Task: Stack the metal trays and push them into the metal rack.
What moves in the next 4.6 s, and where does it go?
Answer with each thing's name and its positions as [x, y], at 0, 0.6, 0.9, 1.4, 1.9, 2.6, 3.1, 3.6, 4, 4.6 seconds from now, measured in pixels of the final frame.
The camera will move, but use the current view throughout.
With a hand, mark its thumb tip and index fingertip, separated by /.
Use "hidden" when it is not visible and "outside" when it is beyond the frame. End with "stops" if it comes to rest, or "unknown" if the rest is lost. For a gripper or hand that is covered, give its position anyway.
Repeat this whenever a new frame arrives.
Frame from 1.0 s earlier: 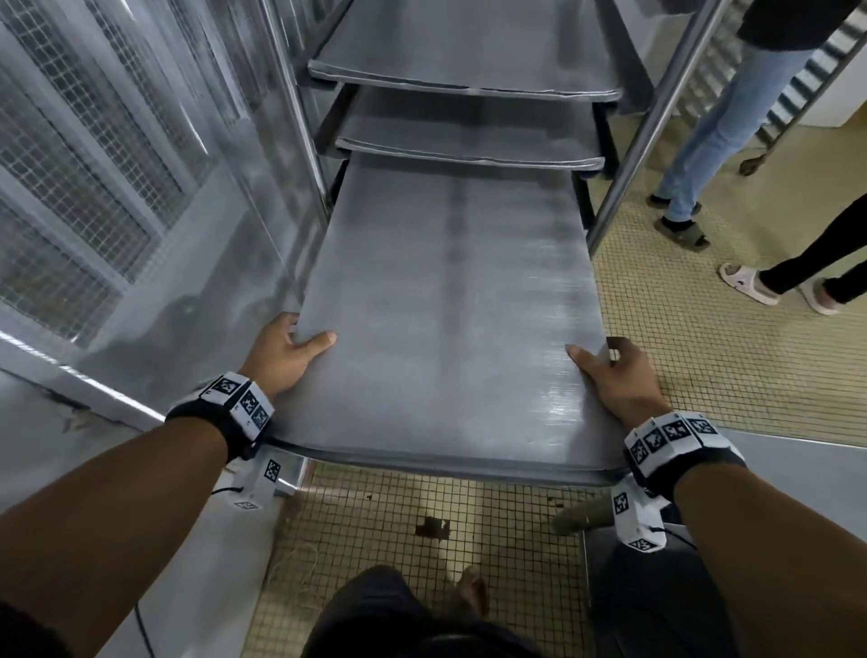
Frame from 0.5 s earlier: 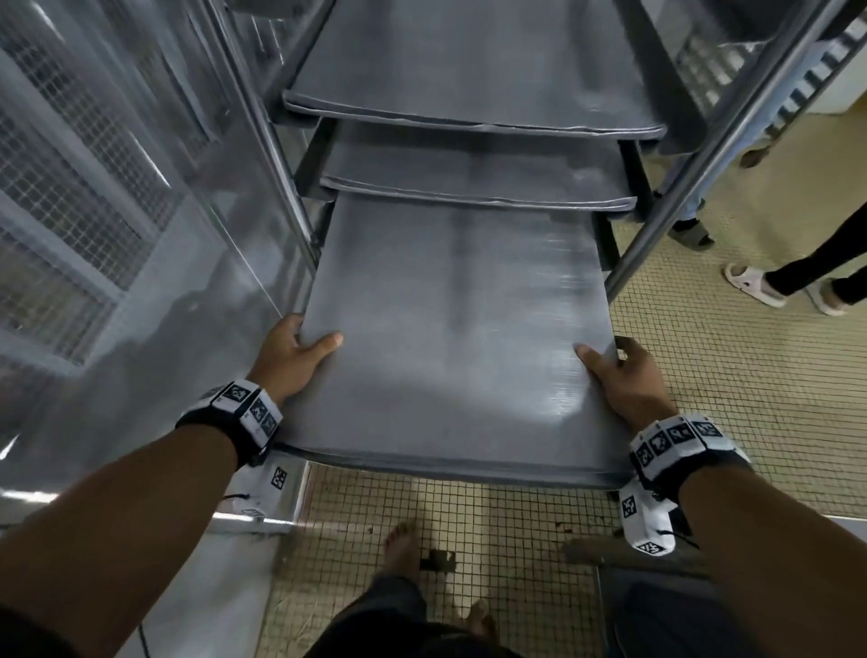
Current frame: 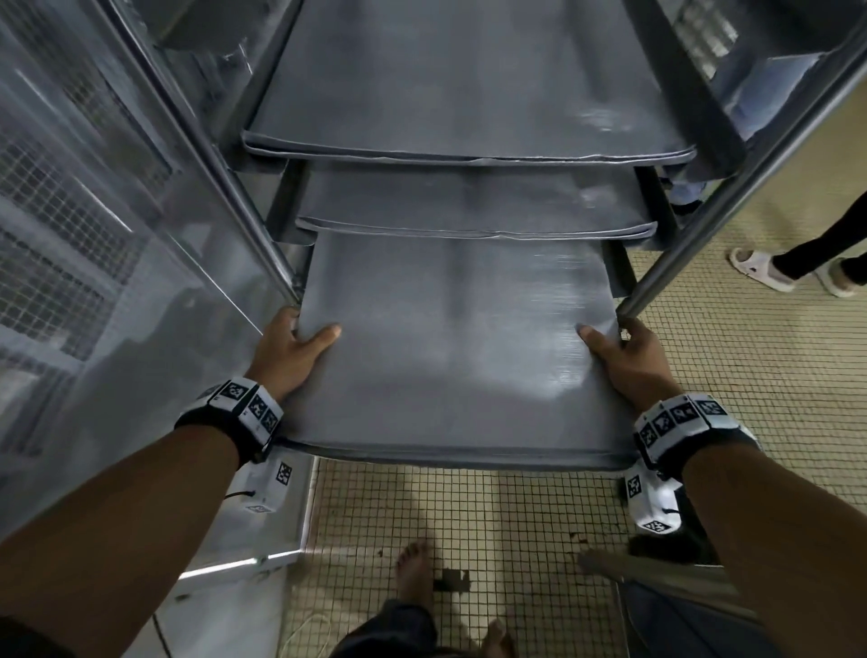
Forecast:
flat metal tray: [458, 305] [460, 304] [462, 307] [468, 305] [468, 264] [462, 265] [462, 265] [470, 261] [472, 239] [443, 189]
wheeled metal tray rack: [471, 163] [471, 163] [471, 163] [471, 163] [471, 163] [474, 159] [491, 119] [507, 94] [507, 69] [456, 18]
left hand: [338, 327]/[319, 319] [327, 353]/[315, 329] [388, 440]/[367, 366] [432, 448]/[437, 414] [432, 363]/[434, 339] [309, 278]/[293, 288] outside outside outside outside
right hand: [580, 327]/[595, 323] [582, 344]/[610, 327] [519, 412]/[543, 372] [497, 449]/[496, 413] [510, 362]/[508, 343] [644, 274]/[664, 284] outside outside outside outside

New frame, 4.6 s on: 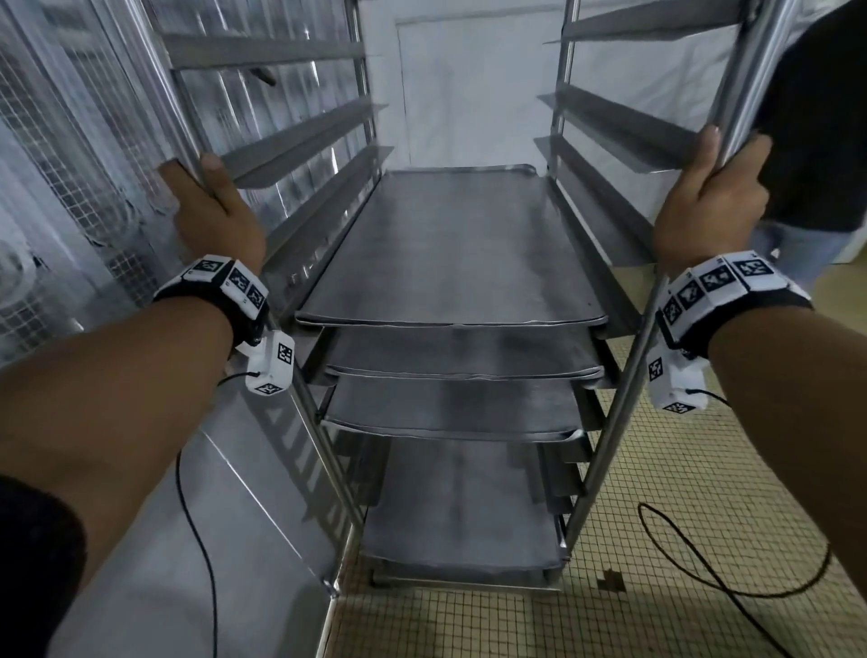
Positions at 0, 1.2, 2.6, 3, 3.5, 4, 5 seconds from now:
flat metal tray: [455, 402] [433, 332] [474, 250] [481, 230] [493, 210] [500, 196] [502, 176]
wheeled metal tray rack: [457, 296] [430, 241] [477, 182] [483, 167] [496, 151] [502, 141] [504, 128]
left hand: [204, 161]/[182, 153] [250, 131]/[238, 137] [371, 97]/[356, 101] [389, 93]/[377, 98] [418, 84]/[407, 84] [434, 81]/[431, 86] [444, 77]/[438, 83]
right hand: [726, 128]/[729, 153] [601, 106]/[626, 124] [598, 83]/[613, 90] [591, 78]/[604, 86] [592, 74]/[600, 84] [589, 70]/[595, 80] [576, 66]/[582, 75]

